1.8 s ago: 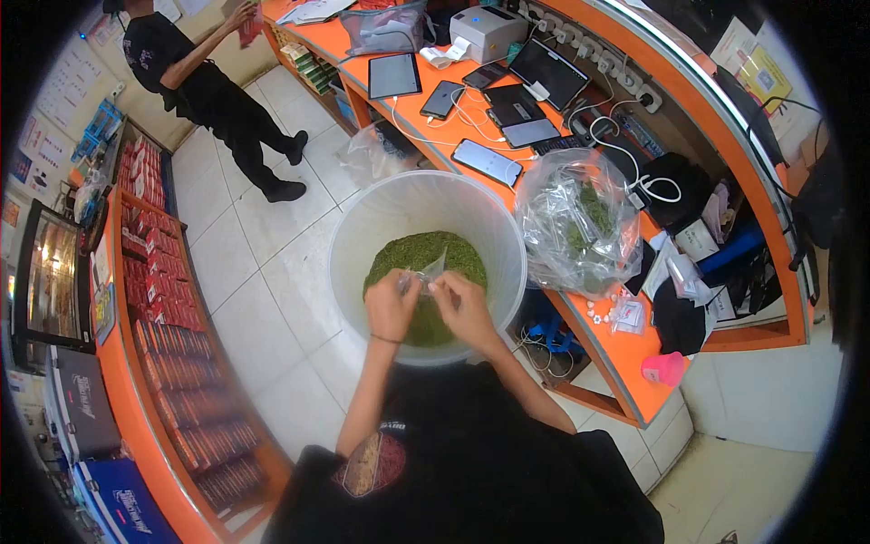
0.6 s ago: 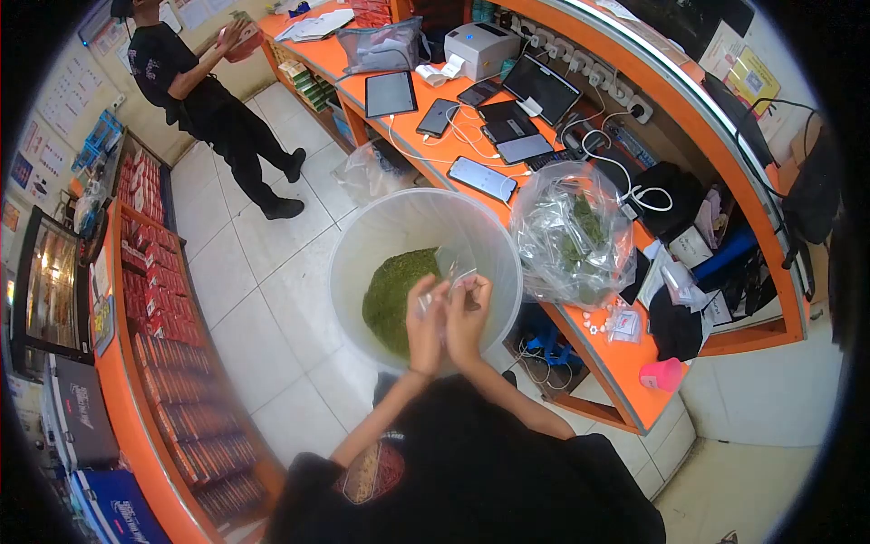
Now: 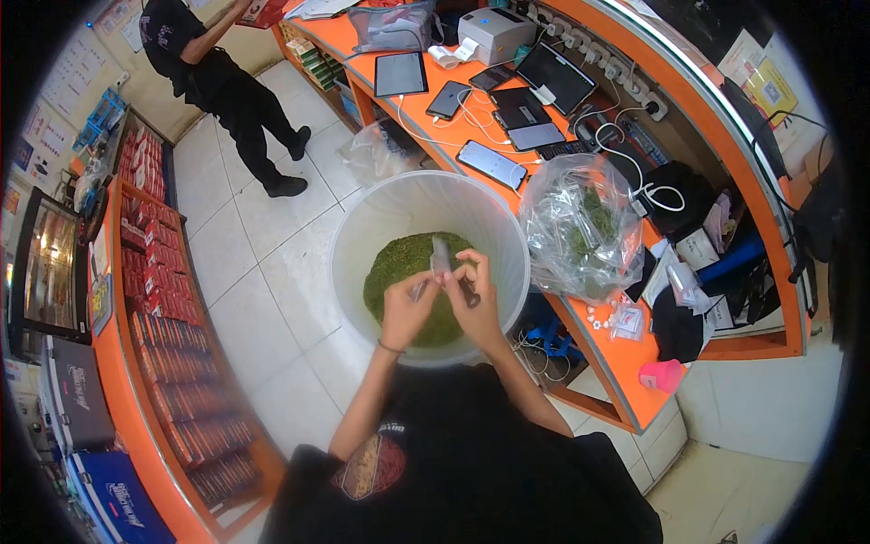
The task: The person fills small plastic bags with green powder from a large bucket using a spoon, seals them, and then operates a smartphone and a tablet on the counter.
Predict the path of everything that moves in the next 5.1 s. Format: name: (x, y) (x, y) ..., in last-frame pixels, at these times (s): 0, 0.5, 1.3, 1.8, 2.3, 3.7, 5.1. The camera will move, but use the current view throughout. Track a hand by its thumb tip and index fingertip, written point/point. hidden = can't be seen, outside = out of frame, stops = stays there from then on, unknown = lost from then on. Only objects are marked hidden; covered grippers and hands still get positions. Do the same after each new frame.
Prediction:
black long-handled spoon: (469, 292) (476, 284) (470, 283) (419, 291) (411, 296) (492, 256) (454, 277)
small clear zip bag: (439, 260) (441, 284) (431, 287) (371, 259) (355, 259) (373, 256) (422, 295)
left hand: (440, 276)/(440, 274) (450, 301)/(443, 257) (444, 301)/(432, 257) (395, 261)/(352, 231) (378, 255)/(332, 233) (392, 256)/(360, 231) (430, 301)/(422, 271)
right hand: (445, 273)/(460, 249) (455, 275)/(463, 254) (444, 277)/(452, 257) (405, 260)/(415, 272) (421, 257)/(417, 274) (531, 243)/(511, 247) (438, 284)/(439, 280)

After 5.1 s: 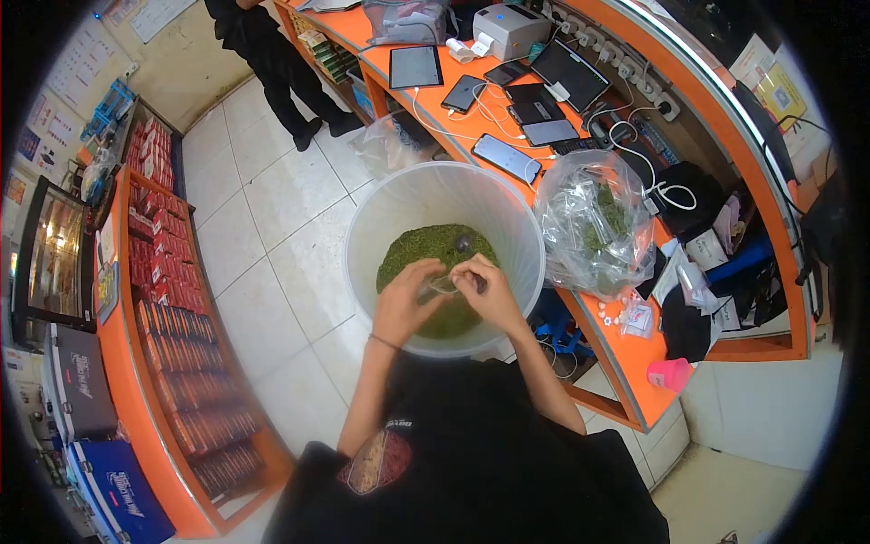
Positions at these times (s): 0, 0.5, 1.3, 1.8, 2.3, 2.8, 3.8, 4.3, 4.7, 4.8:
black long-handled spoon: (472, 267) (476, 270) (471, 271) (481, 276) (490, 281) (490, 279) (498, 283) (484, 290) (479, 267) (478, 270)
small clear zip bag: (439, 284) (446, 282) (452, 295) (480, 218) hidden hidden hidden hidden hidden hidden
small clear zip bag: hidden hidden hidden hidden (457, 277) (453, 279) (446, 264) (464, 262) (453, 274) (446, 263)
left hand: (447, 290)/(440, 259) (436, 272)/(437, 269) (446, 277)/(446, 274) (466, 225)/(461, 214) (470, 247)/(473, 225) (450, 261)/(448, 259) (401, 240)/(388, 232) (455, 275)/(454, 272) (446, 279)/(437, 274) (447, 277)/(439, 273)
right hand: (455, 274)/(456, 270) (461, 277)/(463, 275) (466, 281)/(468, 278) (474, 283)/(479, 282) (465, 272)/(467, 268) (472, 269)/(469, 266) (471, 271)/(470, 274) (461, 281)/(466, 285) (465, 279)/(474, 277) (466, 277)/(475, 271)

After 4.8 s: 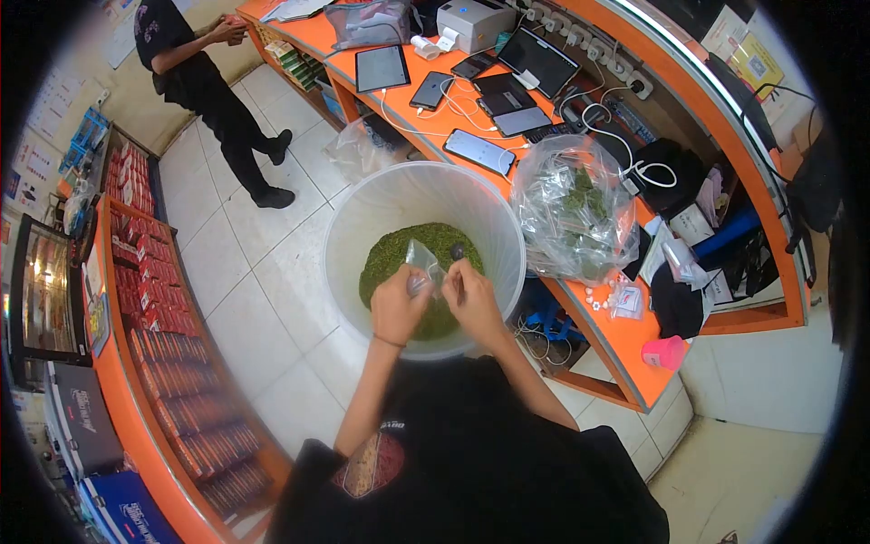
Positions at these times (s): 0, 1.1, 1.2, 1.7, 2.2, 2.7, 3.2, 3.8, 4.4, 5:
black long-handled spoon: (457, 269) (454, 272) (451, 277) (446, 272) (427, 261) (404, 274) (485, 236) (463, 287) (467, 271) (455, 271)
small clear zip bag: (424, 265) (436, 256) (426, 254) (423, 278) (372, 268) (344, 262) (383, 263) (405, 263) (423, 287) (431, 285)
left hand: (426, 279)/(418, 275) (410, 261)/(417, 249) (419, 263)/(415, 248) (433, 294)/(420, 245) (390, 271)/(361, 243) (347, 263)/(311, 243) (403, 264)/(359, 225) (428, 268)/(385, 226) (416, 266)/(415, 263) (420, 264)/(422, 263)
right hand: (445, 278)/(453, 270) (443, 270)/(451, 239) (437, 273)/(443, 241) (431, 273)/(438, 243) (415, 241)/(427, 253) (406, 248)/(406, 265) (512, 226)/(492, 230) (462, 278)/(462, 275) (441, 267)/(441, 265) (442, 268)/(445, 267)

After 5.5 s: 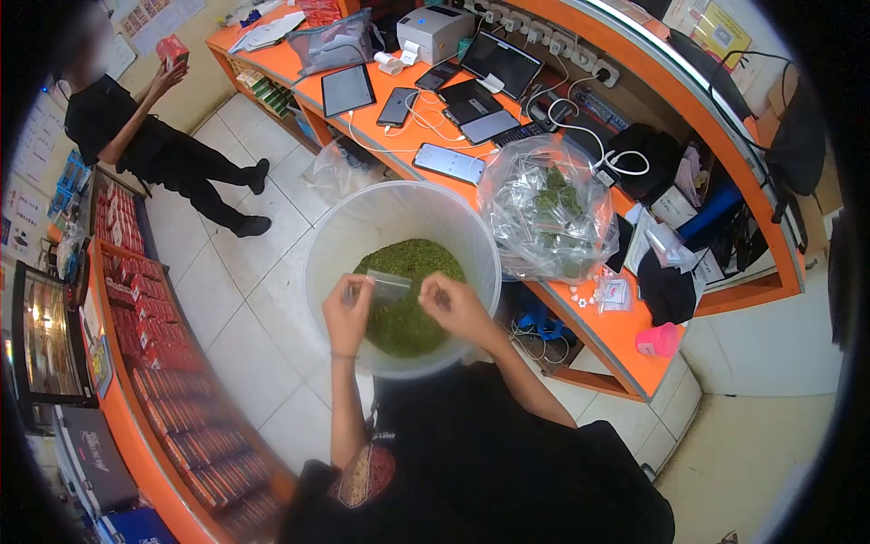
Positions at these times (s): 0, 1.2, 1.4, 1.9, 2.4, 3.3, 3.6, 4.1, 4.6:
black long-handled spoon: (440, 298) (437, 297) (436, 297) (437, 292) (438, 287) (374, 302) (421, 277) (406, 274) (435, 302)
small clear zip bag: hidden (396, 297) (387, 288) (406, 290) (403, 298) (332, 288) (330, 289) (375, 287) (373, 284)
left hand: (371, 278)/(369, 278) (375, 274)/(361, 254) (388, 286)/(376, 279) (395, 301)/(390, 300) (414, 308)/(406, 275) (349, 290)/(312, 270) (348, 287)/(307, 270) (395, 286)/(347, 249) (392, 283)/(348, 252)
right hand: (421, 298)/(428, 296) (410, 298)/(409, 303) (410, 297)/(412, 299) (417, 295)/(426, 294) (418, 289)/(426, 274) (364, 283)/(370, 297) (428, 248)/(420, 264) (424, 286)/(423, 271) (426, 303)/(435, 296)

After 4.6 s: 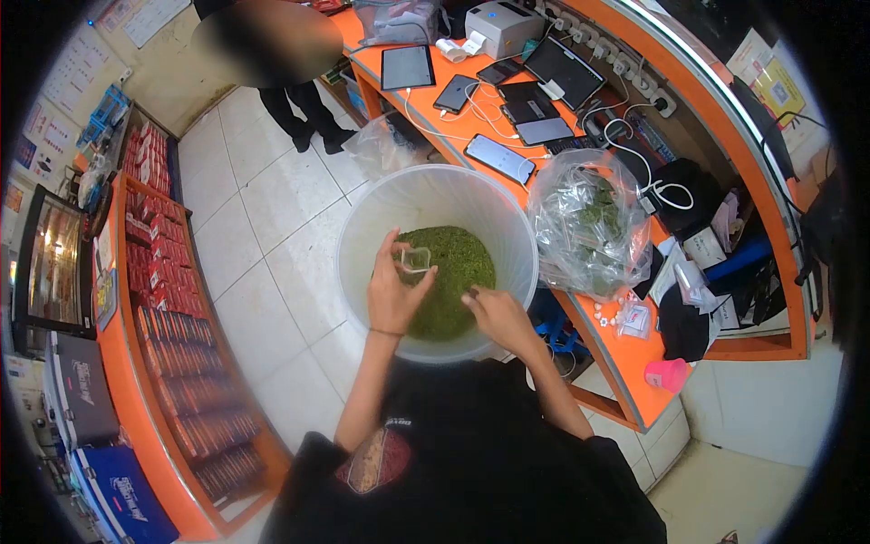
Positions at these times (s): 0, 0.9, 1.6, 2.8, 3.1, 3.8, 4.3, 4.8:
black long-handled spoon: (472, 292) (483, 287) (479, 288) hidden hidden (513, 238) (482, 243) (478, 261)
small clear zip bag: (415, 262) (439, 289) (420, 273) hidden hidden hidden hidden hidden
clear labeled pack of zip bags: (633, 320) (633, 320) (633, 320) (637, 319) (627, 262) (467, 257) (449, 287) (447, 300)
left hand: (433, 266)/(395, 226) (428, 269)/(428, 268) (398, 258)/(397, 258) (641, 324)/(632, 315) (625, 265)/(623, 258) (496, 275)/(472, 207) (447, 262)/(451, 244) (444, 276)/(446, 258)
right hand: (463, 292)/(472, 286) (456, 280)/(458, 278) (462, 283)/(465, 281) (480, 298)/(479, 281) (477, 302)/(476, 287) (481, 283)/(491, 266) (476, 286)/(468, 271) (468, 289)/(468, 275)

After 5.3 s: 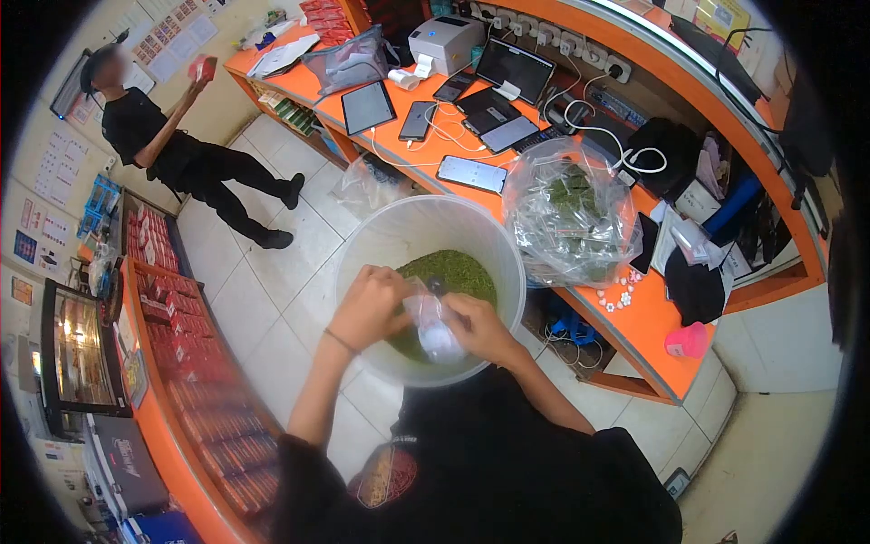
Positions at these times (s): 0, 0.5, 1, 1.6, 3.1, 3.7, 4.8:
black long-handled spoon: (450, 305) (478, 317) (480, 306) hidden (456, 348) stops
clear labeled pack of zip bags: (435, 330) (430, 330) (426, 307) (656, 319) (656, 319) (656, 319) hidden
stack of empty zip bags: hidden (376, 292) (388, 315) (646, 282) (178, 316) (189, 198) (268, 90)
left hand: (408, 312)/(415, 290) (366, 289)/(362, 288) (385, 304)/(396, 304) (654, 261)/(647, 263) (172, 316)/(176, 312) (185, 194)/(189, 190) (266, 88)/(270, 90)
right hand: (441, 313)/(441, 305) (446, 319)/(446, 317) (458, 290)/(452, 287) (439, 345)/(430, 321) (274, 213)/(277, 200) (371, 146)/(384, 139) (402, 133)/(416, 120)

